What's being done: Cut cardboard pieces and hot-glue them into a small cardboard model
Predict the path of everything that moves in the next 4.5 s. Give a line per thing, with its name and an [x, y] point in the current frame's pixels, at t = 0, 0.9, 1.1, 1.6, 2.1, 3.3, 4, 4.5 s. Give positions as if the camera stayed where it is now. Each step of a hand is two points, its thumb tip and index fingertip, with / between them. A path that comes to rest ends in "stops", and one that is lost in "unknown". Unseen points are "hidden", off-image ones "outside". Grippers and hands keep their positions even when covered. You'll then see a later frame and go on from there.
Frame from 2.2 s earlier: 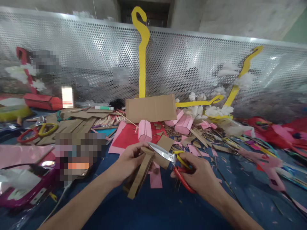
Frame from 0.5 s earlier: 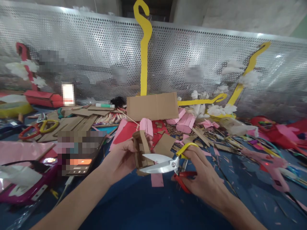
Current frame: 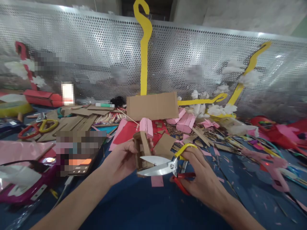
red and yellow handled scissors: [172, 166] [173, 166] [173, 167] [178, 164] [176, 165] [179, 157] [177, 160] [178, 162]
small cardboard frame model: [143, 153] [144, 154] [145, 154] [145, 154] [145, 154] [141, 141] [140, 142] [141, 144]
left hand: [139, 154]/[148, 140] [140, 154]/[148, 142] [140, 154]/[149, 141] [140, 152]/[147, 139] [140, 153]/[146, 141] [140, 146]/[132, 120] [140, 147]/[134, 119] [139, 149]/[138, 124]
right hand: [179, 171]/[178, 159] [185, 168]/[178, 163] [183, 168]/[179, 164] [180, 166]/[184, 160] [180, 165]/[181, 161] [174, 163]/[183, 156] stops

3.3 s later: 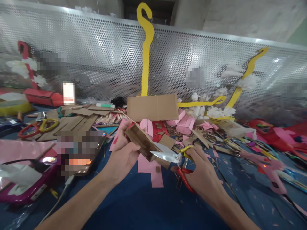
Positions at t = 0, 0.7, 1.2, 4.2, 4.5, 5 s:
red and yellow handled scissors: [179, 158] [177, 161] [178, 163] [211, 159] stops
small cardboard frame model: [141, 142] [141, 143] [142, 145] [141, 149] [141, 148] [145, 157]
left hand: [141, 147]/[134, 121] [141, 147]/[135, 120] [140, 149]/[139, 124] [143, 149]/[145, 137] [144, 148]/[145, 138] [148, 151]/[150, 141]
right hand: [174, 164]/[183, 157] [173, 165]/[180, 159] [174, 165]/[182, 164] [225, 147]/[220, 141] [200, 135]/[201, 129] [188, 136]/[187, 139]

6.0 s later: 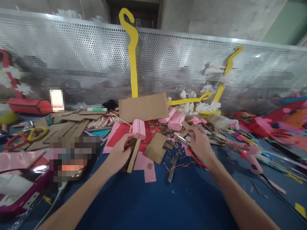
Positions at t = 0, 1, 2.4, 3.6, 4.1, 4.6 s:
small cardboard frame model: [131, 155] [132, 152] [135, 163] [135, 153] [133, 159] [133, 151]
rectangular cardboard sheet: [156, 148] [165, 157] [149, 173] [155, 159] [153, 146] [151, 148]
left hand: [134, 144]/[137, 136] [132, 142]/[138, 141] [142, 148]/[144, 142] [136, 144]/[137, 140] [137, 146]/[138, 139] unknown
right hand: [192, 134]/[186, 131] [162, 134]/[159, 131] [148, 153]/[151, 150] [158, 143]/[156, 140] [161, 139]/[164, 143] [159, 141]/[161, 142]

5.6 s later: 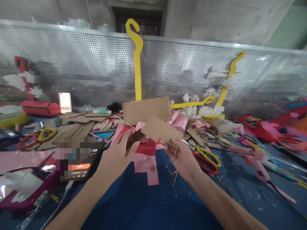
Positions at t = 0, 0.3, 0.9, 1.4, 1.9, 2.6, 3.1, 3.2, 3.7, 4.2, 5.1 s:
red and yellow handled scissors: [196, 150] [196, 150] [194, 149] [194, 148] [194, 147] [143, 154] [143, 157] [143, 157] [142, 158] [146, 158] [145, 159]
rectangular cardboard sheet: [162, 132] [140, 138] [139, 140] [137, 137] [130, 131] [121, 124] [123, 127] [123, 127] [123, 127] [128, 133] [127, 134]
left hand: [136, 141]/[133, 131] [142, 143]/[144, 142] [138, 138]/[140, 135] [143, 147]/[141, 136] [139, 138]/[135, 137] [135, 138]/[133, 146] [135, 142]/[128, 155] [136, 143]/[129, 155] [131, 134]/[131, 147] [137, 140]/[135, 153] [135, 137]/[135, 147]
right hand: [171, 139]/[170, 139] [155, 151]/[153, 153] [200, 157]/[198, 152] unknown

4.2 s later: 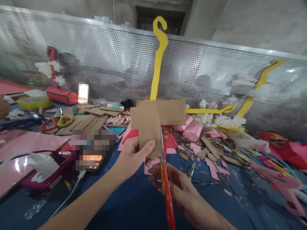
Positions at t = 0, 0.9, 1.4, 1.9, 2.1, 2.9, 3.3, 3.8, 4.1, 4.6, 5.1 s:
red and yellow handled scissors: [164, 162] [162, 163] [166, 161] [166, 161] [165, 161] [169, 159] [170, 162] [165, 164] [167, 165] stops
rectangular cardboard sheet: [146, 132] [145, 133] [151, 139] [151, 141] [151, 141] [153, 148] [154, 148] [149, 149] [151, 151] stops
left hand: [155, 141]/[152, 154] [154, 138]/[151, 148] [158, 143]/[153, 158] [159, 144]/[154, 159] [159, 144]/[155, 160] [162, 150]/[160, 162] [163, 150]/[159, 164] [154, 140]/[154, 149] [158, 141]/[156, 152] [158, 143]/[151, 154] [158, 142]/[154, 153]
right hand: [164, 183]/[154, 171] [159, 186]/[153, 178] [165, 184]/[154, 172] [164, 182]/[154, 175] [163, 182]/[154, 177] [168, 182]/[153, 172] [166, 188]/[153, 174] [161, 193]/[152, 179] [163, 195]/[151, 179] [160, 196]/[150, 186] [160, 193]/[153, 186]

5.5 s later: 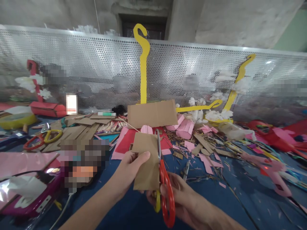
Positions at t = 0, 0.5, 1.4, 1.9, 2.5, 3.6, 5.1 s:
red and yellow handled scissors: [161, 161] [161, 161] [179, 150] [171, 158] [172, 158] [169, 159] [156, 174]
rectangular cardboard sheet: [146, 162] [145, 162] [141, 149] [142, 148] [143, 150] [142, 165] [135, 128]
left hand: [153, 151]/[154, 163] [152, 151]/[153, 163] [145, 143]/[147, 145] [145, 143]/[148, 146] [148, 145]/[151, 152] [146, 153]/[147, 145] [139, 141]/[135, 148]
right hand: [160, 187]/[149, 177] [160, 192]/[147, 182] [170, 173]/[167, 161] [166, 175]/[162, 168] [167, 170]/[161, 164] [168, 173]/[160, 170] [158, 220]/[149, 191]

